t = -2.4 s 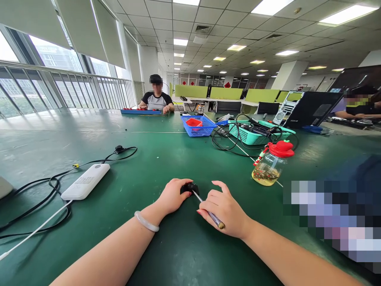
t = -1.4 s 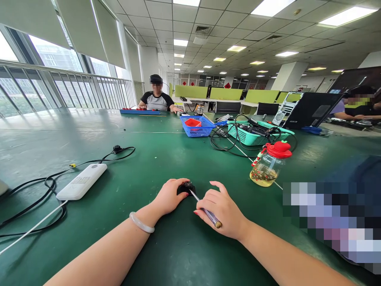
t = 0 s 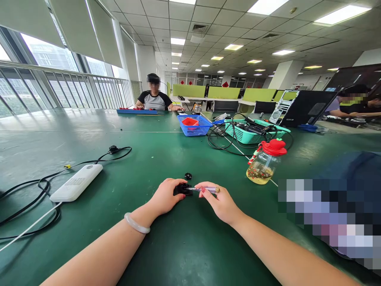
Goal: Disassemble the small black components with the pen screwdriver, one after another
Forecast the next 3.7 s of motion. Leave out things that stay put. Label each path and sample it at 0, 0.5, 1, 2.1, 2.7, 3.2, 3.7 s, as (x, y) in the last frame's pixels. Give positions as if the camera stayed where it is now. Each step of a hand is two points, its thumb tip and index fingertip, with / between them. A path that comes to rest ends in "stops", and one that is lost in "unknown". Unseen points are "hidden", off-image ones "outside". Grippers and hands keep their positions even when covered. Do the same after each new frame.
pen screwdriver: (203, 189) (205, 187) (203, 203) (204, 185) (202, 183) (201, 188) (208, 181)
small round black cap: (188, 176) (188, 176) (188, 176) (188, 176) (188, 176) (183, 184) (183, 187)
left hand: (183, 195)/(187, 183) (183, 195)/(187, 183) (183, 195)/(187, 183) (175, 180)/(175, 168) (186, 192)/(186, 186) (183, 190)/(179, 183) (185, 190)/(187, 185)
right hand: (202, 187)/(195, 190) (204, 185)/(199, 188) (200, 203)/(194, 205) (203, 191)/(196, 182) (199, 185)/(195, 182) (201, 187)/(195, 188) (211, 181)/(203, 181)

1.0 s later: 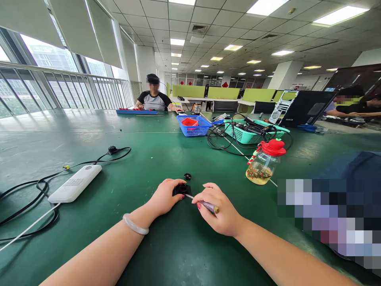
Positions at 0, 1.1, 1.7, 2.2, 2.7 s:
pen screwdriver: (202, 203) (204, 186) (201, 183) (201, 189) (207, 181)
small round black cap: (188, 176) (188, 176) (188, 176) (183, 185) (182, 188)
left hand: (182, 195)/(186, 183) (174, 181)/(174, 168) (186, 192)/(186, 186) (182, 190)/(178, 184) (184, 191)/(186, 185)
right hand: (199, 203)/(193, 206) (202, 191)/(195, 182) (199, 185)/(195, 183) (200, 188)/(195, 189) (210, 181)/(203, 182)

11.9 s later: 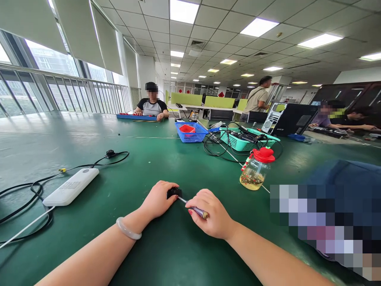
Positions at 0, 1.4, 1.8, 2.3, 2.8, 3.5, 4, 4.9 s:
pen screwdriver: (192, 206) (191, 209) (189, 205) (191, 205) (188, 209) (189, 208) (190, 210) (201, 188)
left hand: (175, 195)/(179, 187) (175, 195)/(179, 188) (175, 195)/(179, 189) (175, 196)/(179, 187) (175, 195)/(179, 188) (176, 196)/(179, 187) (176, 195)/(179, 188) (180, 204)/(182, 189)
right hand: (192, 209)/(186, 210) (188, 210)/(185, 208) (187, 211)/(182, 207) (189, 209)/(185, 207) (187, 213)/(182, 209) (190, 212)/(183, 210) (189, 214)/(184, 215) (202, 189)/(203, 189)

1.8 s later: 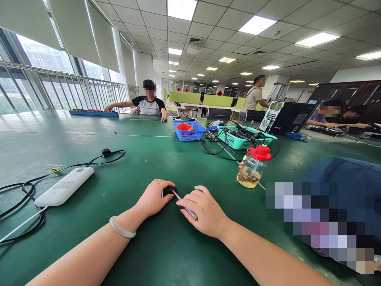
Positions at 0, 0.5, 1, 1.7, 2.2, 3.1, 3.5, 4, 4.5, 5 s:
pen screwdriver: (185, 204) (186, 204) (184, 207) (185, 207) (185, 209) (197, 186) stops
left hand: (171, 194)/(175, 188) (171, 194)/(175, 186) (171, 194)/(175, 187) (172, 195)/(175, 186) (172, 194)/(175, 187) (176, 203)/(178, 188) stops
right hand: (183, 210)/(178, 206) (185, 208)/(180, 205) (183, 212)/(178, 208) (185, 211)/(179, 209) (185, 213)/(179, 214) (198, 187)/(199, 188) (201, 180)/(199, 184) stops

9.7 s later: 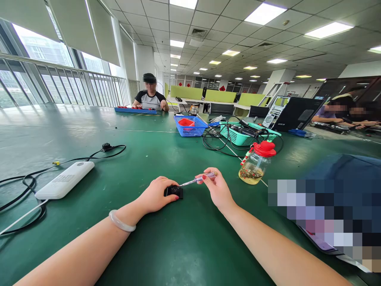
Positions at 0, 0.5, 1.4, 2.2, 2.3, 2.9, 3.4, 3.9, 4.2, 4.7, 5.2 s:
right hand: (203, 173)/(205, 173) (203, 172)/(205, 174) (202, 172)/(204, 174) (203, 175)/(205, 170) (202, 175)/(203, 168) (199, 175)/(198, 168) (200, 175)/(201, 168) (202, 174)/(198, 174) stops

